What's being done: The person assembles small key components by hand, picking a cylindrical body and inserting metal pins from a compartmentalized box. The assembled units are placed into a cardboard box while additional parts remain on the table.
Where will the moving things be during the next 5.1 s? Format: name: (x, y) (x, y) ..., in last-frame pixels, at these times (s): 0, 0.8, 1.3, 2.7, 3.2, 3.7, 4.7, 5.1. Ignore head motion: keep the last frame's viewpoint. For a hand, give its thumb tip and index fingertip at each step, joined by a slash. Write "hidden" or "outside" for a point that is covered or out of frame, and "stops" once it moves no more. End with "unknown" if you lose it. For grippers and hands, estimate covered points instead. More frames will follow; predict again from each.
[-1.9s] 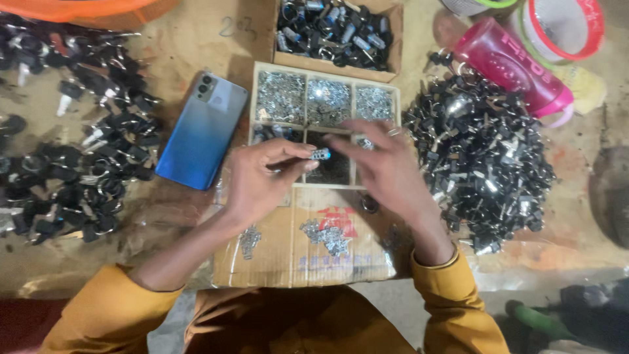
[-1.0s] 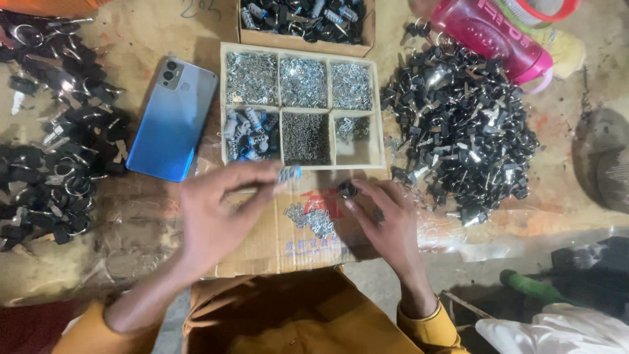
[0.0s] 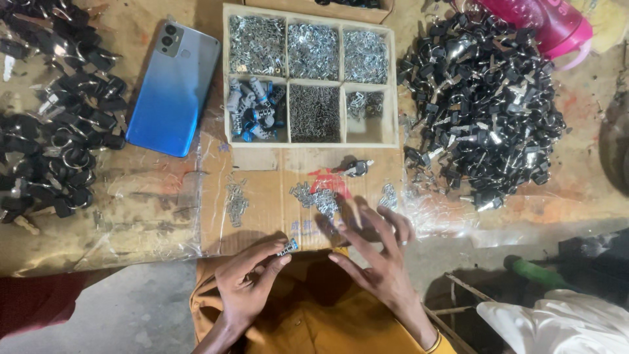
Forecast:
small grey lock cylinder with blue end: (288, 249) (301, 241) (308, 238) (300, 240) (309, 249) (299, 243) (296, 249) (292, 242)
left hand: (284, 258)/(279, 243) (295, 253)/(290, 240) (295, 254)/(296, 241) (296, 252)/(289, 240) (304, 261)/(301, 255) (294, 255)/(288, 242) (292, 260)/(284, 250) (289, 256)/(282, 243)
right hand: (333, 260)/(342, 231) (324, 250)/(317, 240) (319, 250)/(325, 224) (318, 244)/(320, 237) (322, 253)/(322, 243) (325, 255)/(327, 248) (352, 234)/(367, 213) (325, 268)/(325, 261)

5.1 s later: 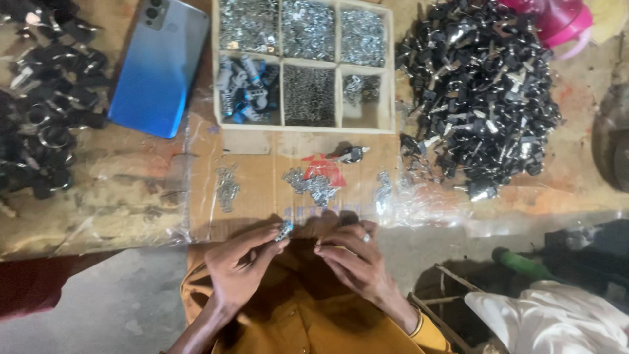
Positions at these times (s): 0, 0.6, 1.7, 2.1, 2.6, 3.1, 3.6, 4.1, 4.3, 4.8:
small grey lock cylinder with blue end: (284, 230) (298, 224) (300, 231) (297, 229) (281, 228) (286, 223) (291, 222) (271, 225) (250, 227) (252, 224)
left hand: (281, 244)/(274, 230) (290, 238)/(286, 223) (293, 243)/(289, 232) (293, 242)/(284, 230) (276, 241)/(267, 228) (280, 237)/(274, 222) (284, 235)/(280, 225) (267, 237)/(260, 227) (246, 240)/(236, 232) (251, 238)/(241, 229)
right hand: (317, 256)/(318, 249) (310, 235)/(316, 223) (310, 238)/(308, 231) (327, 221)/(327, 211) (333, 241)/(333, 233) (307, 232)/(306, 220) (300, 232)/(308, 213) (316, 236)/(320, 211) (282, 238)/(284, 199) (288, 232)/(285, 223)

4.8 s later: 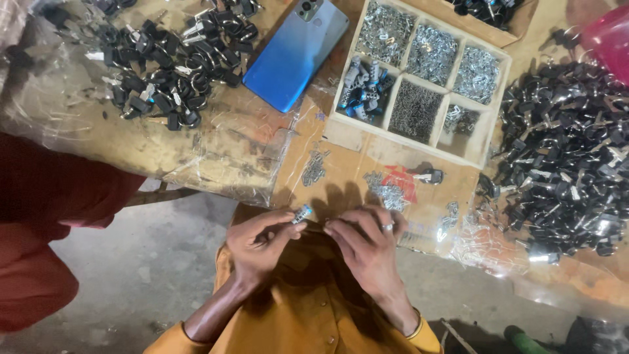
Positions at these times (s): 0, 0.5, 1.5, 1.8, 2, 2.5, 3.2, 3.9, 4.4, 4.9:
small grey lock cylinder with blue end: (302, 214) (319, 216) (326, 229) (331, 228) (332, 228) (330, 238) (315, 230) (329, 222) (338, 226) (338, 246)
black-headed keys on a ring: (430, 176) (430, 176) (430, 176) (430, 176) (430, 176) (430, 176) (430, 176) (430, 176) (430, 176) (416, 196)
left hand: (296, 227)/(290, 215) (313, 228)/(310, 212) (315, 237)/(315, 224) (322, 238)/(321, 223) (322, 239)/(321, 225) (320, 247)/(320, 237) (305, 239)/(304, 224) (320, 234)/(316, 217) (325, 238)/(326, 226) (331, 249)/(338, 238)
right hand: (331, 234)/(333, 224) (338, 222)/(341, 214) (365, 230)/(363, 228) (355, 239)/(359, 232) (344, 245)/(350, 234) (377, 241)/(382, 232) (376, 257)/(404, 230) (350, 250)/(350, 239) (336, 238)/(348, 219) (406, 191)/(418, 176)

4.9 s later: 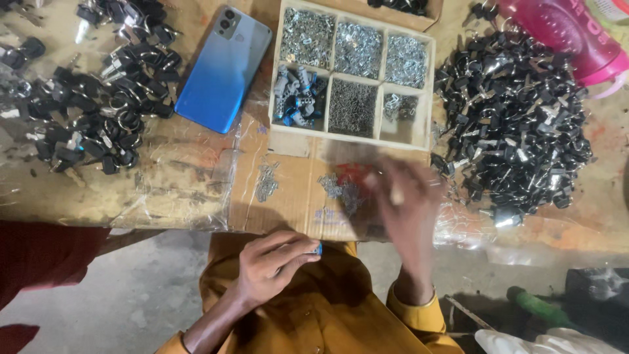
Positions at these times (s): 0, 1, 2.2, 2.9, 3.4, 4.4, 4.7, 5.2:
small grey lock cylinder with blue end: (316, 249) (314, 236) hidden hidden hidden hidden hidden hidden
black-headed keys on a ring: (374, 187) (357, 228) hidden hidden hidden hidden hidden hidden
black-headed keys on a ring: (443, 165) (443, 165) (443, 165) (473, 191) (382, 166) (390, 165) stops
left hand: (310, 254)/(313, 242) (305, 238)/(308, 228) (315, 239)/(309, 221) (296, 124)/(300, 103) (290, 105)/(300, 102) (335, 111)/(337, 87) (338, 115)/(337, 97) (341, 117)/(341, 102)
right hand: (371, 181)/(379, 165) (346, 233)/(350, 220) (464, 124)/(465, 107) (458, 185)/(461, 173) (381, 177)/(387, 164) (349, 112)/(346, 101) (351, 107)/(349, 99) (351, 110)/(342, 103)

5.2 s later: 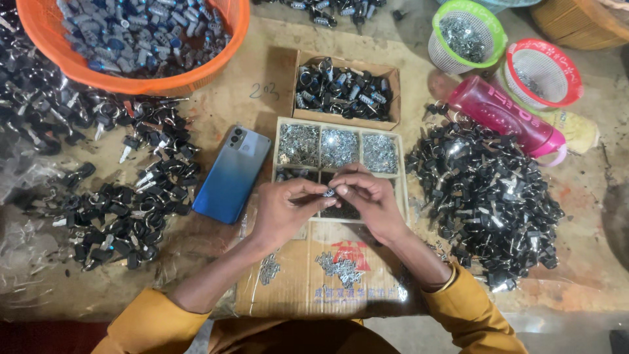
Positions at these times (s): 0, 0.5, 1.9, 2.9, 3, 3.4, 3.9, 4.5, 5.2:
right hand: (340, 190)/(332, 186) (343, 196)/(337, 186) (348, 188)/(348, 181) (342, 198)/(342, 189) (339, 203)/(337, 194) (339, 202)/(333, 195) (338, 206)/(331, 199) (341, 200)/(337, 194) (350, 192)/(351, 185)

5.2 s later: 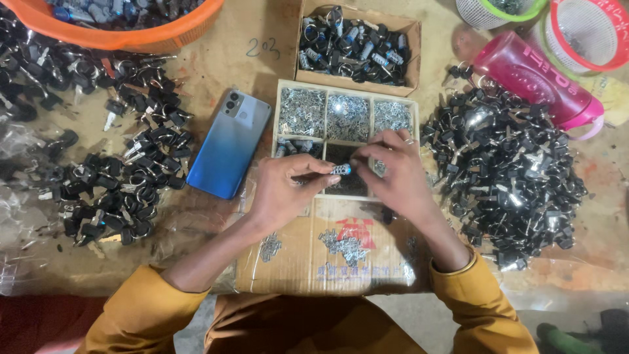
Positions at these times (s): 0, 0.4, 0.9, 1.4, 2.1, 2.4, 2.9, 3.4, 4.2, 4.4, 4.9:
small grey lock cylinder with blue end: (340, 170) (340, 171) (341, 173) (342, 173) (341, 174) (340, 174) (343, 172) (340, 167) (310, 296) (309, 301) (299, 289)
black-headed keys on a ring: (388, 214) (388, 214) (388, 214) (388, 214) (388, 214) (388, 214) (388, 214) (381, 221) stops
left hand: (332, 179)/(330, 169) (331, 179)/(329, 171) (330, 182)/(329, 173) (331, 183)/(330, 173) (333, 182)/(332, 171) (333, 183)/(332, 172) (333, 182)/(332, 172) (332, 175)/(329, 166) (301, 306)/(295, 290) (303, 309)/(299, 292) (295, 299)/(290, 283)
right hand: (357, 165)/(359, 158) (353, 165)/(351, 157) (352, 167)/(346, 162) (353, 168)/(351, 162) (354, 173)/(345, 166) (353, 175)/(347, 167) (368, 170)/(364, 159) (384, 231)/(384, 219) (390, 277)/(411, 249) (373, 283)/(389, 253) (369, 305)/(365, 297)

